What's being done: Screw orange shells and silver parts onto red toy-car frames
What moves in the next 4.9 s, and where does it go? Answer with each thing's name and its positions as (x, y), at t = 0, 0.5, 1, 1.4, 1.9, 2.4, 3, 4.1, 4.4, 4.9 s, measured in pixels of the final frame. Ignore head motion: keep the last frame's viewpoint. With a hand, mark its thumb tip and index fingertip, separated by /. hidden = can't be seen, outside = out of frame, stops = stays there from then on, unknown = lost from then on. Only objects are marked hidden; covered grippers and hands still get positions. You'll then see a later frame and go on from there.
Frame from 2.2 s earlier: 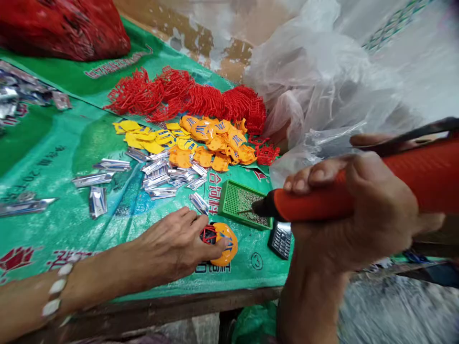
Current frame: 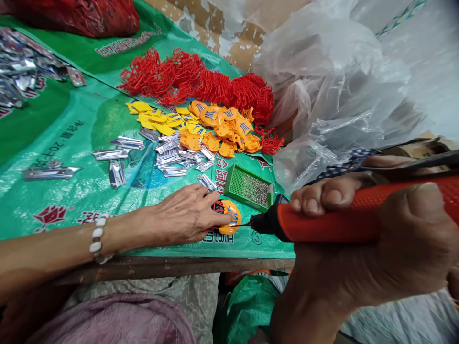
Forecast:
orange electric screwdriver: (373, 210) (347, 215) (376, 195) (380, 123) (365, 119) (352, 100) (345, 75) stops
yellow roof shell: hidden hidden hidden hidden hidden hidden hidden (232, 215) (206, 212) (210, 211)
left hand: (208, 223)/(228, 219) (209, 223)/(229, 219) (210, 221)/(231, 219) (204, 222)/(228, 218) (210, 228)/(229, 219) (205, 236)/(222, 210) unknown
right hand: (395, 188)/(377, 181) (364, 197)/(371, 183) (403, 146)/(392, 141) (323, 114)/(326, 124) (316, 112)/(315, 120) (314, 98)/(323, 100) (163, 140)/(165, 142) (237, 219)/(241, 211) (215, 220)/(216, 208) (212, 215)/(215, 208)

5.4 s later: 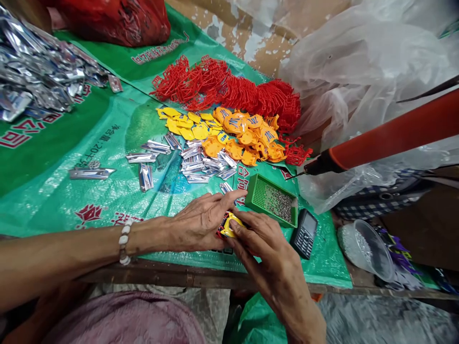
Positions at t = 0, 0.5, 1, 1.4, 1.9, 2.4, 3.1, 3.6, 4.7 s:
toy car body with red frame and orange hood: (232, 231) (236, 231) (238, 231) (237, 231) (240, 232) (241, 234) (243, 236) (243, 237) (249, 237)
yellow roof shell: (231, 226) (238, 227) (238, 226) (236, 226) (237, 226) (239, 228) (241, 230) (242, 229) (247, 231)
left hand: (233, 243)/(249, 195) (236, 246)/(251, 196) (231, 244)/(249, 195) (235, 246)/(251, 195) (235, 246)/(251, 196) (237, 251)/(241, 235) (235, 247)/(242, 234) (236, 245)/(246, 234) (240, 243)/(255, 231)
right hand: (235, 240)/(227, 225) (239, 238)/(234, 219) (237, 237)/(235, 213) (236, 237)/(235, 211) (233, 237)/(235, 210) (236, 242)/(259, 198) (242, 243)/(253, 212) (246, 247)/(255, 214) (247, 243)/(263, 217)

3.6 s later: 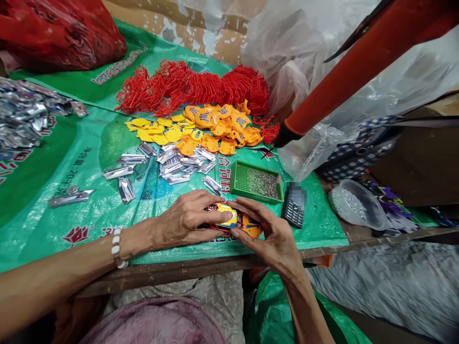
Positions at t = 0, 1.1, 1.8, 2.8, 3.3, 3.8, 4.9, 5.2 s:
orange electric screwdriver: (359, 62) (359, 62) (359, 62) (359, 62) (359, 62) outside (361, 92) (358, 92)
yellow roof shell: (226, 215) (230, 216) (241, 213) (227, 215) stops
left hand: (223, 231)/(231, 219) (227, 228)/(236, 214) (225, 230)/(229, 198) (224, 226)/(233, 216) (225, 230)/(230, 222) (225, 228)/(230, 221) (224, 226)/(233, 217) (224, 228)/(234, 218)
right hand: (232, 230)/(235, 198) (232, 227)/(239, 199) (243, 225)/(255, 194) (231, 228)/(234, 201) (240, 223)/(249, 192) (327, 45)/(357, 24) (287, 116)/(290, 136) (285, 117)/(290, 135)

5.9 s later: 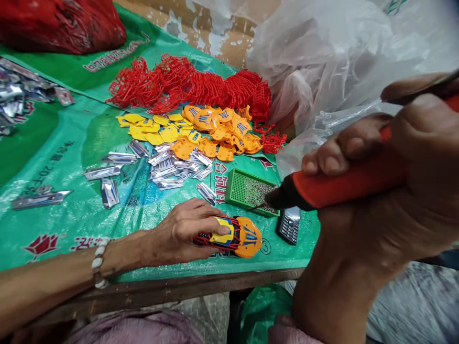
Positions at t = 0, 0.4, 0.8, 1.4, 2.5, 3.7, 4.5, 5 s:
orange electric screwdriver: (380, 167) (391, 210) (377, 210) (355, 218) (407, 148) (359, 121) (358, 121) (356, 146)

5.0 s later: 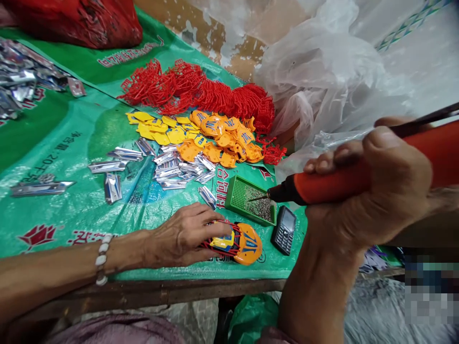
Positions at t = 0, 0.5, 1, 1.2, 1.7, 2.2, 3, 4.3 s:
orange electric screwdriver: (358, 166) (356, 213) (338, 208) (338, 205) (334, 205) (329, 204) (321, 201) (367, 200)
left hand: (225, 254)/(229, 234) (226, 255)/(226, 216) (220, 254)/(226, 211) (217, 254)/(227, 213) (221, 253)/(226, 219) (221, 253)/(227, 219) (228, 254)/(220, 235) (224, 253)/(227, 242)

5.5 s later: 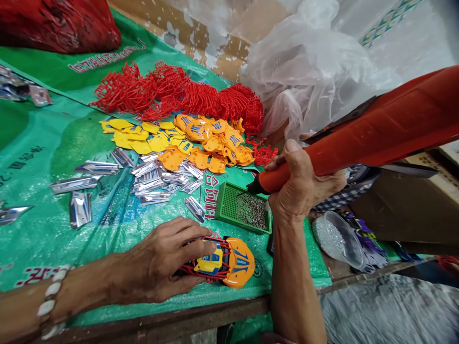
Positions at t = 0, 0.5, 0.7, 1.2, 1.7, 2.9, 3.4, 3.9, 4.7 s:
orange electric screwdriver: (351, 141) (347, 141) (347, 141) (366, 179) (374, 256) (353, 283) (417, 159) outside outside
toy car body with red frame and orange hood: (213, 261) (213, 260) (213, 261) (216, 262) (218, 265) (217, 265) (210, 262) (214, 220) (196, 226)
yellow roof shell: (209, 258) (210, 258) (210, 258) (214, 258) (218, 259) (216, 260) (209, 257) (198, 203) hidden
left hand: (206, 275)/(217, 251) (204, 274)/(216, 251) (205, 277)/(216, 252) (208, 273)/(220, 252) (210, 272)/(222, 253) (210, 281)/(222, 256) (205, 272)/(221, 236) (201, 231)/(209, 206) (203, 214)/(205, 210)
right hand: (293, 140)/(303, 141) (289, 138)/(301, 140) (291, 138)/(301, 140) (397, 132)/(394, 145) unknown

